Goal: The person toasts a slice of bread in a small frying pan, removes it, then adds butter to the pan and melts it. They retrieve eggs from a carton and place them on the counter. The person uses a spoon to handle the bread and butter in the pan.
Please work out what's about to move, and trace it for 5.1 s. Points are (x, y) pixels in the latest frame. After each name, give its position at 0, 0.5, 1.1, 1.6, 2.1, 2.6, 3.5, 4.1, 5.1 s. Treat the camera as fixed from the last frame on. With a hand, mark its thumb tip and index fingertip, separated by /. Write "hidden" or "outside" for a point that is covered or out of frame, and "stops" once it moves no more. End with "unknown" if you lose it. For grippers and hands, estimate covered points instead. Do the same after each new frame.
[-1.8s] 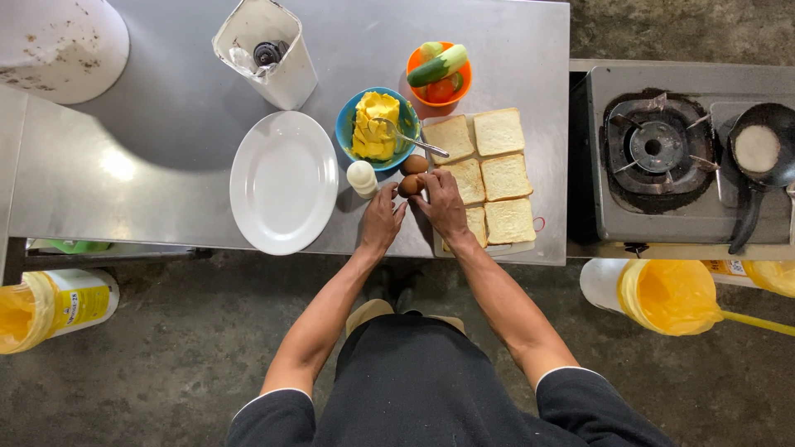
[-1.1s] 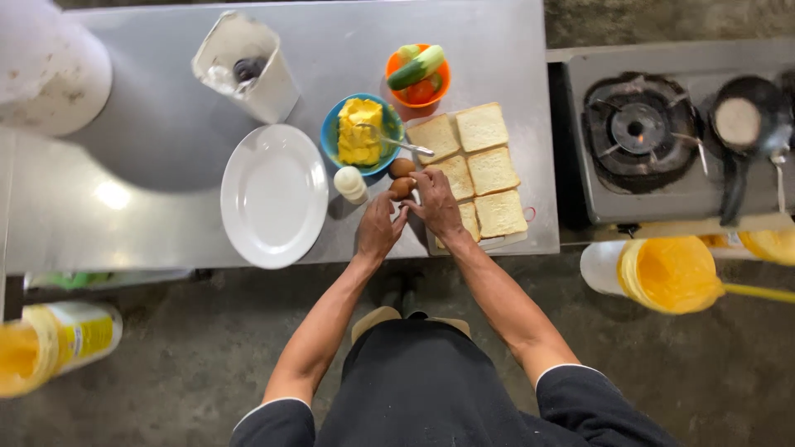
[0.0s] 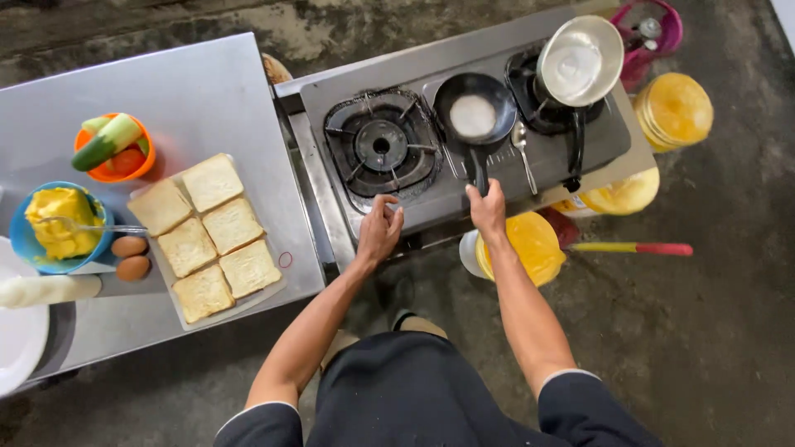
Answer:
small black frying pan: (475, 112) (377, 128) (377, 134) (378, 134) (383, 132) (376, 140) (376, 140) (376, 140) (386, 131)
metal butter spoon: (102, 228) (102, 228) (102, 228) (102, 228) (102, 228) (102, 228) (113, 218) (423, 151) (429, 135)
left hand: (401, 210)/(393, 202) (391, 205)/(382, 200) (401, 207)/(393, 204) (410, 206)/(402, 203) (404, 205)/(399, 203) (344, 213)/(344, 218) (158, 263)/(161, 264) (420, 229)/(423, 235) (418, 212)/(416, 222)
right hand: (468, 188)/(480, 184) (406, 205)/(413, 195) (405, 214)/(417, 193) (409, 210)/(420, 192) (404, 209)/(421, 183) (362, 227)/(368, 201) (143, 220)/(154, 225) (446, 176)/(446, 174) (458, 159)/(454, 154)

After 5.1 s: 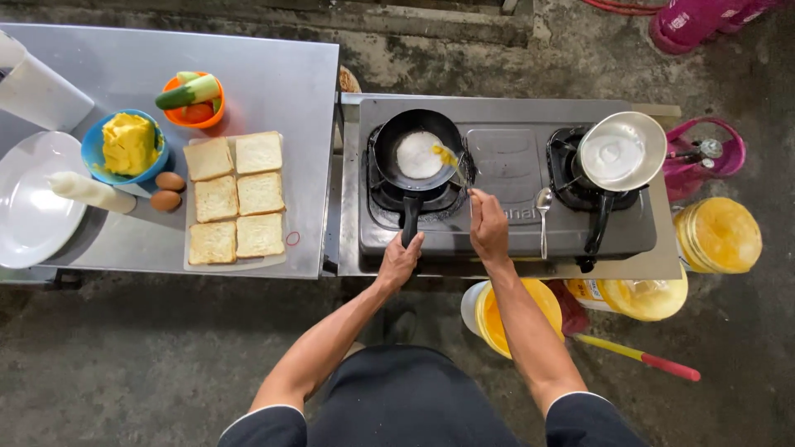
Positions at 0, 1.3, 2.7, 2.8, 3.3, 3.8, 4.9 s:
small black frying pan: (419, 151) (477, 145) (439, 150) (439, 156) (436, 156) (438, 160) (416, 161)
metal butter spoon: (453, 166) (578, 168) (456, 176) (465, 174) (481, 152) (460, 155) (447, 149)
left hand: (422, 233)/(418, 243) (421, 220)/(409, 218) (408, 230)/(409, 247) (408, 232)/(409, 248) (406, 234)/(406, 251) (406, 237)/(405, 253) (389, 236)/(388, 254)
right hand: (473, 197)/(472, 192) (571, 219)/(558, 211) (484, 202)/(483, 191) (487, 201)/(486, 191) (506, 186)/(505, 175) (488, 185)/(485, 175) (475, 181)/(460, 179)

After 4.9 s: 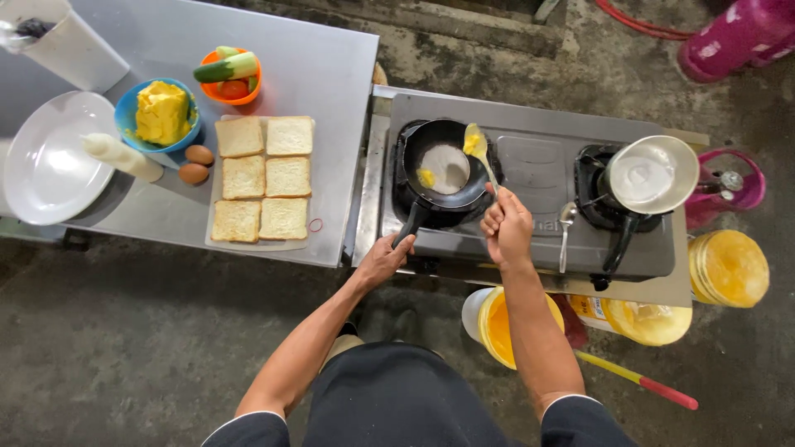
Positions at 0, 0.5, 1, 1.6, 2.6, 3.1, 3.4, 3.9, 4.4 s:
small black frying pan: (446, 165) (404, 164) (392, 158) (379, 132) (497, 170) (516, 177) (524, 181) (527, 185) (531, 188)
metal butter spoon: (482, 156) (295, 107) (173, 111) hidden (237, 121) stops
shiny metal tablespoon: (565, 232) (565, 232) (565, 232) (565, 232) (592, 200) (574, 188) (570, 203) (604, 225) (569, 225)
left hand: (412, 237)/(408, 254) (365, 233)/(366, 251) (356, 239)/(357, 242) (341, 206)/(346, 221) (453, 240)/(449, 254) (463, 242)/(455, 256) (469, 244)/(458, 257) (471, 247)/(460, 257) (475, 250)/(465, 262)
right hand: (505, 190)/(490, 187) (337, 137)/(323, 139) (190, 111)/(189, 107) (288, 149)/(299, 151) (620, 221)/(619, 217) (603, 190)/(594, 183) (601, 205)/(594, 199) (640, 235)/(635, 225) (608, 228)/(600, 221)

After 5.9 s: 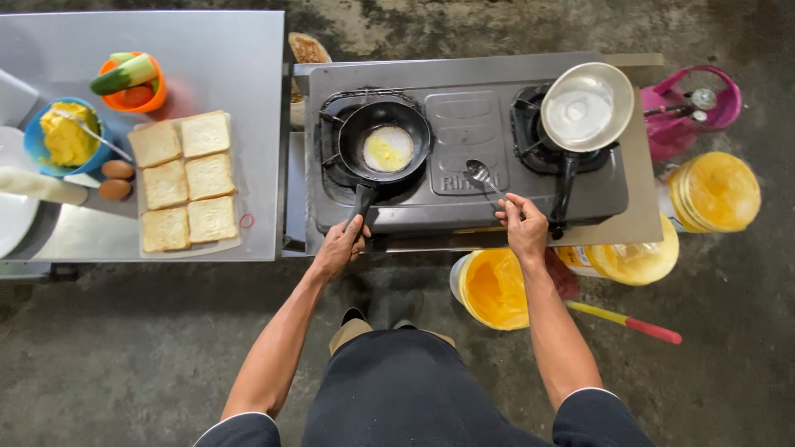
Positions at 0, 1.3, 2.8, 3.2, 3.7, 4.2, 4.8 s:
small black frying pan: (385, 144) (369, 141) (347, 129) (348, 127) (353, 124) (340, 120) (368, 112)
shiny metal tablespoon: (487, 181) (403, 148) (373, 141) (368, 145) (363, 156) (445, 44) (470, 114)
left hand: (358, 217)/(366, 234) (339, 223)/(342, 240) (315, 211)/(319, 228) (314, 207)/(318, 222) (320, 201)/(323, 217) (333, 201)/(342, 217) (364, 202)/(375, 214)
right hand: (510, 202)/(507, 195) (433, 153)/(430, 145) (405, 132)/(398, 129) (401, 134)/(396, 132) (399, 142)/(391, 143) (470, 53)/(463, 50) (493, 135)/(486, 125)

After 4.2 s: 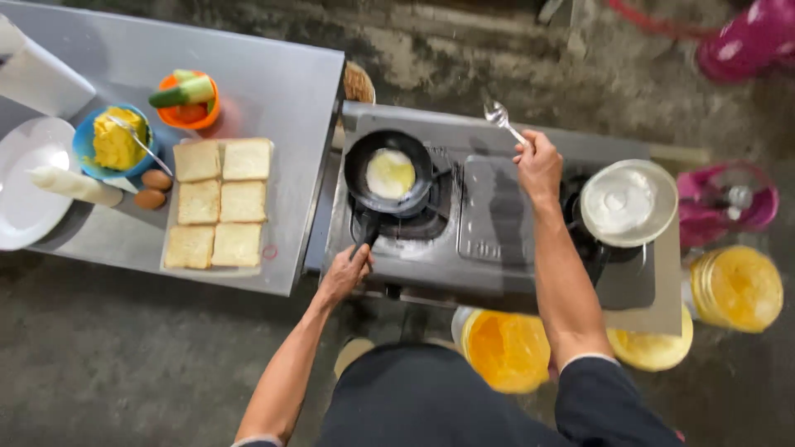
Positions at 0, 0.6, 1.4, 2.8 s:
small black frying pan: (389, 173) (417, 172) (406, 179) (398, 205)
shiny metal tablespoon: (507, 124) (515, 190) (508, 206) (499, 210)
left hand: (366, 250)/(371, 265) (396, 257)/(404, 270) (401, 271)/(396, 279) (385, 285)/(384, 300)
right hand: (529, 139)/(522, 133) (534, 215)/(528, 203) (525, 234)/(516, 223) (509, 236)/(505, 225)

